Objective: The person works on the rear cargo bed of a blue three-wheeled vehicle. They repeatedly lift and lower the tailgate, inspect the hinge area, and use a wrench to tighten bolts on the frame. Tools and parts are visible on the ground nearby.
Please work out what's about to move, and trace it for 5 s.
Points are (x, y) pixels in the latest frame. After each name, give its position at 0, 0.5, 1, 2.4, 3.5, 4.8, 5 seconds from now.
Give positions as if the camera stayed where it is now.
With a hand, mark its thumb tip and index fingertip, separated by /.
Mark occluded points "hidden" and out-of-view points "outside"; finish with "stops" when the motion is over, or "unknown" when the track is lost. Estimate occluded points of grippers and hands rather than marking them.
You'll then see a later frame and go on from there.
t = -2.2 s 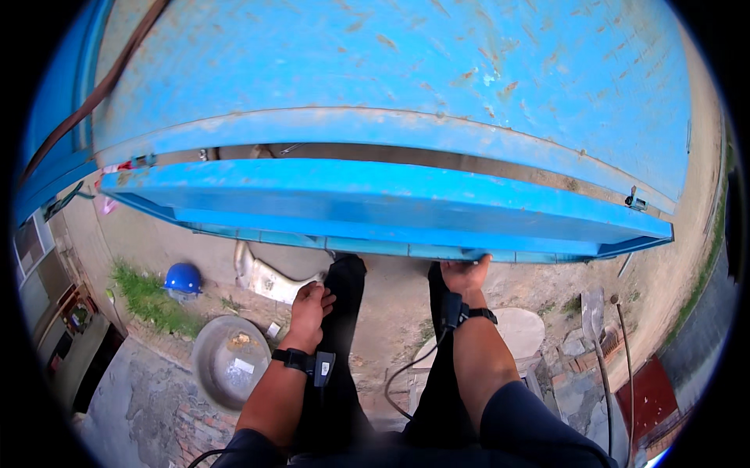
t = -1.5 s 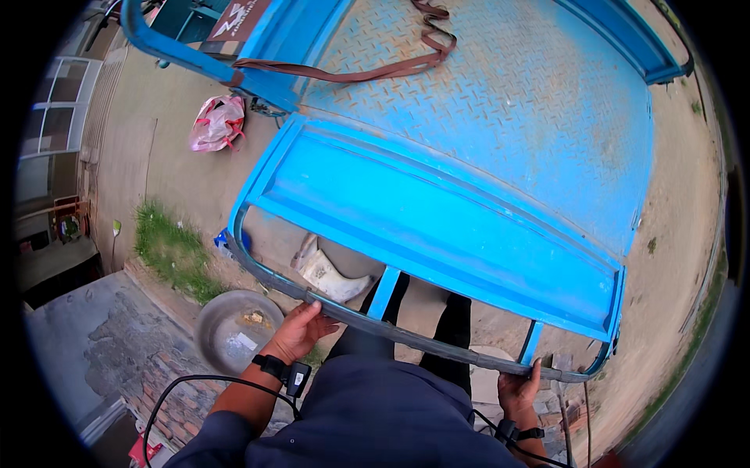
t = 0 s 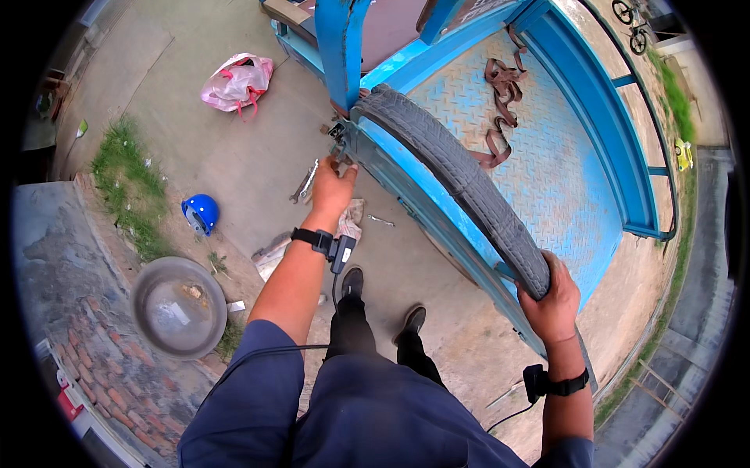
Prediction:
blue hinged side panel with padded rail: (451, 216) (448, 211) (441, 208) (439, 208) (460, 222) (527, 298) (543, 330)
blue metal latch lever: (339, 143) (334, 141) (308, 151) (323, 145) (322, 141) hidden hidden
left hand: (355, 167)/(332, 158) (342, 159)/(331, 144) (300, 172)/(288, 150) (327, 150)/(319, 144) (296, 137)/(301, 133) (378, 212)/(384, 206) (512, 301)/(523, 286)
right hand: (524, 284)/(543, 251) (527, 290)/(544, 257) (527, 287)/(543, 256) (527, 286)/(541, 255) (521, 291)/(537, 258) (497, 281)/(521, 252) (518, 328)/(550, 312)

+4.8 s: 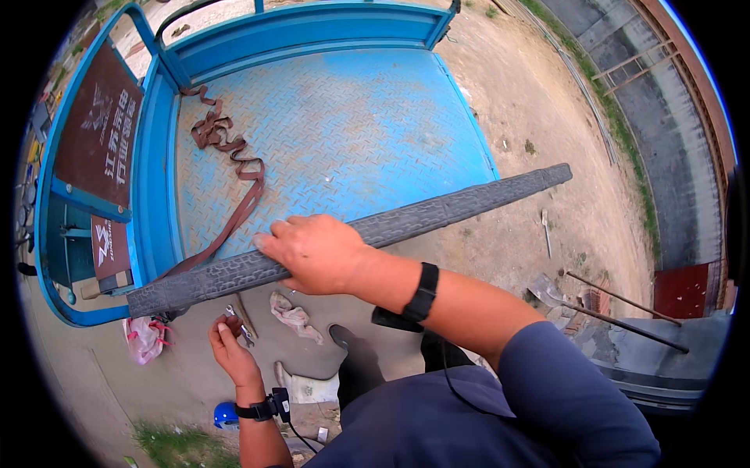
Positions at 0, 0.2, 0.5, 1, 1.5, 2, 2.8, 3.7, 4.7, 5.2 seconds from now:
blue hinged side panel with padded rail: (363, 234) (399, 226) (441, 225) (420, 210) (394, 254) (358, 265) stops
blue hinged side panel with padded rail: (299, 33) (299, 33) (299, 33) (299, 33) (299, 33) (299, 33) (299, 33) (341, 51) (258, 63) (244, 64)
left hand: (221, 325)/(224, 316) (254, 314)/(253, 293) (460, 197)/(452, 187) (423, 171)/(400, 170) (418, 180)/(391, 185) (500, 116)/(484, 120) outside (417, 4)/(413, 11) (305, 4)/(307, 6) (301, 1)/(297, 2)
right hand: (290, 282)/(270, 248) (332, 294)/(321, 260) (514, 293)/(511, 273) (554, 306)/(553, 302) (568, 235)/(563, 238) (579, 170)/(576, 173) (537, 76)/(536, 80) outside (239, 13)/(232, 22) (183, 71)/(171, 81)

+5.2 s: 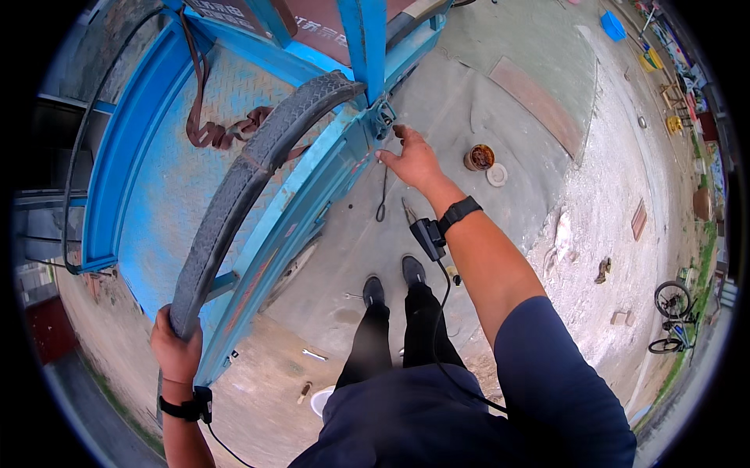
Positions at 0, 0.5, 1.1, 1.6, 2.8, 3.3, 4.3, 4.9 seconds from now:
blue hinged side panel with padded rail: (281, 222) (280, 225) (287, 225) (260, 252) (336, 296) (314, 300) (350, 250) (359, 282)
blue metal latch lever: (383, 119) (389, 135) (404, 140) stops
left hand: (191, 324)/(174, 307) (188, 340)/(175, 321) (191, 340)/(174, 320) (195, 329)/(179, 311) (392, 369)/(386, 361) (340, 395)/(323, 382) (361, 301)/(347, 288) (397, 353)/(384, 342)
right hand: (382, 154)/(397, 132) (377, 143)/(383, 130) (414, 156)/(405, 133) (445, 157)/(434, 122) (439, 320)/(434, 316) (409, 331)/(400, 313) (388, 272)/(382, 257) (426, 323)/(422, 306)

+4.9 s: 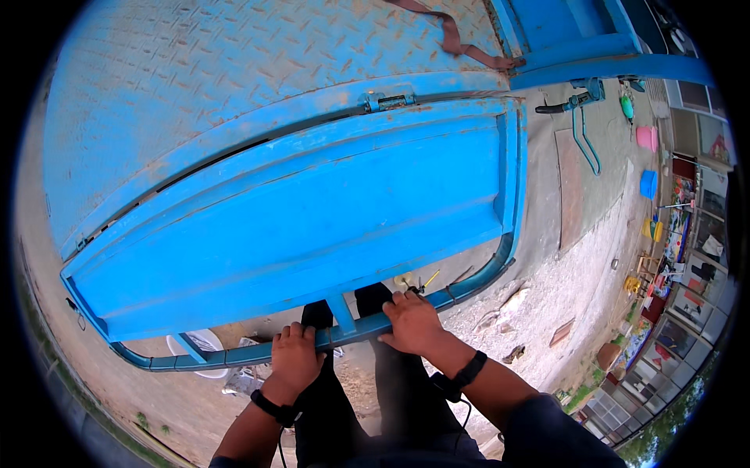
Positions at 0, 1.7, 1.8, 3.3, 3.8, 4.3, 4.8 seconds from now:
blue hinged side panel with padded rail: (311, 228) (247, 257) (234, 252) (176, 320) hidden hidden hidden
left hand: (322, 357)/(312, 333) (310, 378)/(289, 356) (312, 391)/(289, 369) (262, 466)/(232, 452) unknown
right hand: (385, 339)/(391, 314) (396, 328)/(401, 298) (405, 344)/(411, 313) (438, 410)/(455, 372) unknown

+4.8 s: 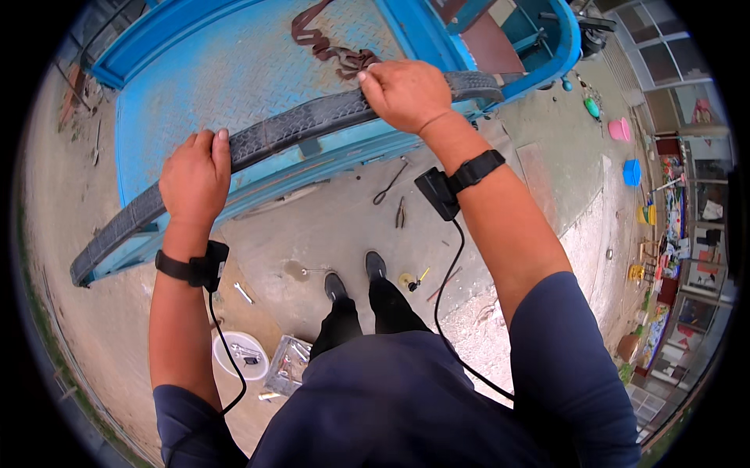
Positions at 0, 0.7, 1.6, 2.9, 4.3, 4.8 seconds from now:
blue hinged side panel with padded rail: (287, 161) (366, 133) (365, 153) (371, 188) (353, 140) (351, 140)
blue metal latch lever: (473, 148) (473, 148) (473, 148) (476, 121) (472, 144) (505, 116)
left hand: (218, 134)/(209, 149) (286, 151)/(264, 115) (271, 196)/(256, 168) (305, 268)/(295, 248) (250, 160)/(238, 128) (247, 162)/(235, 131)
right hand: (362, 71)/(374, 81) (472, 161)/(494, 150) (490, 138)/(489, 134) (465, 130)/(467, 131) (464, 169)/(462, 151) (480, 136)/(484, 132)

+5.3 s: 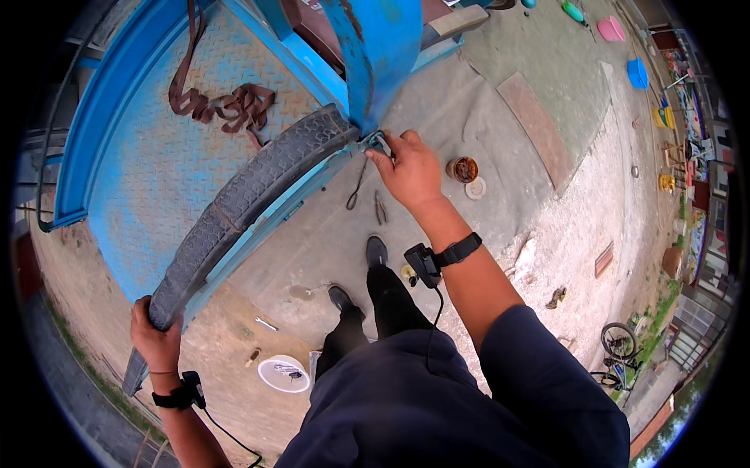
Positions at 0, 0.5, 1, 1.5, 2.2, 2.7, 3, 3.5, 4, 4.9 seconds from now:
blue hinged side panel with padded rail: (248, 225) (251, 237) (252, 246) (247, 223) (233, 265) (240, 259) (240, 256) (246, 247) (239, 260) (237, 266)
blue metal latch lever: (379, 144) (389, 156) (382, 150) (374, 143) stops
left hand: (172, 314)/(151, 299) (179, 315)/(158, 304) (187, 317)/(161, 304) (171, 306)/(146, 293) (168, 280)/(138, 266) (165, 277)/(137, 267) (165, 277)/(139, 267) (171, 279)/(143, 269) (177, 282)/(148, 272) (177, 281)/(149, 272)
right hand: (373, 151)/(383, 139) (411, 138)/(402, 138) (403, 131)/(390, 127) (397, 159)/(386, 148) (441, 367)/(440, 360) (422, 353)/(421, 345) (433, 350)/(429, 344) (443, 344)/(439, 336) (451, 343)/(448, 334) (453, 342)/(450, 335)

